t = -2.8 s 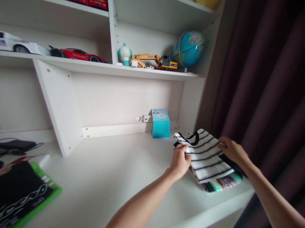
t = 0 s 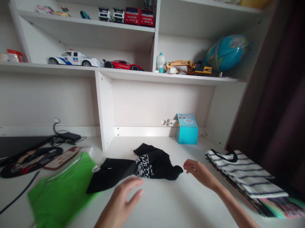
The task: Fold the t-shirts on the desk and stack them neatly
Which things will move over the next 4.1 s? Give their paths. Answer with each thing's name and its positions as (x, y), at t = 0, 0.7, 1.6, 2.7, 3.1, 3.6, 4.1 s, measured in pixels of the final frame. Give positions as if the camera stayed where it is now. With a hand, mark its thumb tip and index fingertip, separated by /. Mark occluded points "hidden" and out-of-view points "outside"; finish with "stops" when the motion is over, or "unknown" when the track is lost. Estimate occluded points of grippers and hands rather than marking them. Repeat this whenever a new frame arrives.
black t-shirt with white lettering: (141, 166) (168, 172) (189, 193) (161, 176) (166, 178) (180, 181) (177, 149)
left hand: (140, 188)/(141, 179) (162, 145)/(169, 146) (152, 158)/(152, 148) (189, 195)/(200, 181) (180, 152)/(181, 152) (140, 140)/(138, 141) (138, 155)/(140, 154)
right hand: (185, 166)/(184, 169) (179, 194)/(187, 161) unknown

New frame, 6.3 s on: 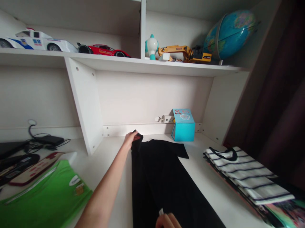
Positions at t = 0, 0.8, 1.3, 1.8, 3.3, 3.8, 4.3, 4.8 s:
black t-shirt with white lettering: (164, 184) (167, 189) (165, 186) (164, 191) (151, 192) (153, 182) (153, 177) (153, 178)
left hand: (137, 133)/(137, 134) (150, 152)/(149, 146) (150, 158)/(147, 149) (140, 148)/(141, 143) (137, 152)/(136, 146) (136, 153)/(136, 146) (136, 153)/(134, 147) (140, 153)/(137, 147)

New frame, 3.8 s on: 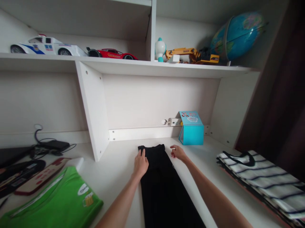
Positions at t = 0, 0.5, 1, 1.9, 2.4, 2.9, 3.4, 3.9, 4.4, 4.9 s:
black t-shirt with white lettering: (164, 189) (163, 183) (164, 184) (165, 200) (169, 215) (175, 221) (163, 182) (162, 184) (173, 147) (173, 178)
left hand: (145, 158)/(144, 150) (145, 158)/(141, 150) (148, 157)/(144, 151) (151, 163)/(147, 155) outside outside (148, 161)/(149, 161) (145, 163)/(145, 162) (153, 144)/(153, 135) (149, 168)/(153, 159)
right hand: (168, 151)/(169, 151) (162, 144)/(163, 144) (154, 157)/(157, 149) unknown

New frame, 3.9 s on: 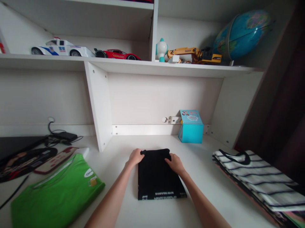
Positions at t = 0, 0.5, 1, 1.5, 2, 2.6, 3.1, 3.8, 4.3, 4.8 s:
black t-shirt with white lettering: (158, 175) (168, 141) (167, 170) (181, 198) (176, 202) (173, 202) (186, 211) (283, 181) (278, 185) (273, 188)
left hand: (143, 156)/(144, 155) (149, 137)/(150, 130) (145, 158)/(150, 151) (145, 158)/(146, 158) (153, 165)/(151, 164) (152, 167)/(149, 174) (167, 201)/(167, 185) (251, 169)/(252, 156) (216, 198)/(216, 181) (118, 156)/(118, 154)
right hand: (166, 158)/(168, 158) (184, 145)/(185, 141) (189, 181)/(180, 171) (156, 193)/(153, 185) (171, 215)/(170, 191) (182, 204)/(182, 185) (205, 201)/(201, 195) (303, 170)/(285, 157) unknown

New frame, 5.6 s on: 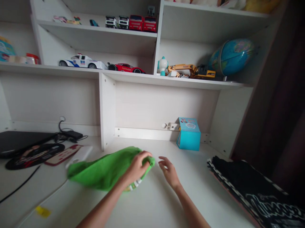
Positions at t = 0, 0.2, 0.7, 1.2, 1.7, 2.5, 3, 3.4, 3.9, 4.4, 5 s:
green t-shirt with beer mug print: (113, 169) (130, 173) (130, 177) (140, 170) (149, 172) (147, 172) (147, 168) (162, 156) (145, 187) (154, 198) (153, 192)
left hand: (144, 162)/(151, 159) (161, 196)/(170, 196) (162, 209)/(168, 209) (157, 186)/(164, 188) (144, 163)/(147, 161) (145, 176)/(145, 172) (139, 160)/(138, 156) (116, 127)/(119, 125) (146, 147)/(141, 132) (130, 166)/(136, 156) (143, 182)/(145, 166)
right hand: (161, 164)/(159, 159) (170, 164)/(168, 158) (166, 176)/(159, 170) (175, 160)/(175, 159) (179, 158)/(176, 156) (174, 163)/(172, 160) (182, 161)/(179, 162) (229, 130)/(219, 126) (178, 144)/(178, 133) (173, 171)/(172, 161) (164, 183)/(166, 169)

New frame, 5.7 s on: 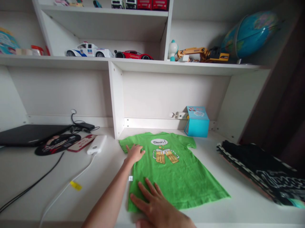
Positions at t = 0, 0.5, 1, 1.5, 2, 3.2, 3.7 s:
green t-shirt with beer mug print: (169, 170) (170, 175) (165, 155) (162, 146) (167, 150) stops
left hand: (146, 151)/(145, 147) (154, 150)/(151, 150) (154, 140)/(155, 137) (152, 138)/(149, 133) (152, 137)/(149, 132) (150, 149)/(146, 144) (150, 149)/(146, 144)
right hand: (138, 224)/(132, 196) (185, 173)/(184, 162) (171, 138)/(173, 137) (166, 137)/(167, 134) (171, 148)/(174, 142) (176, 167)/(178, 157) (179, 170)/(178, 160)

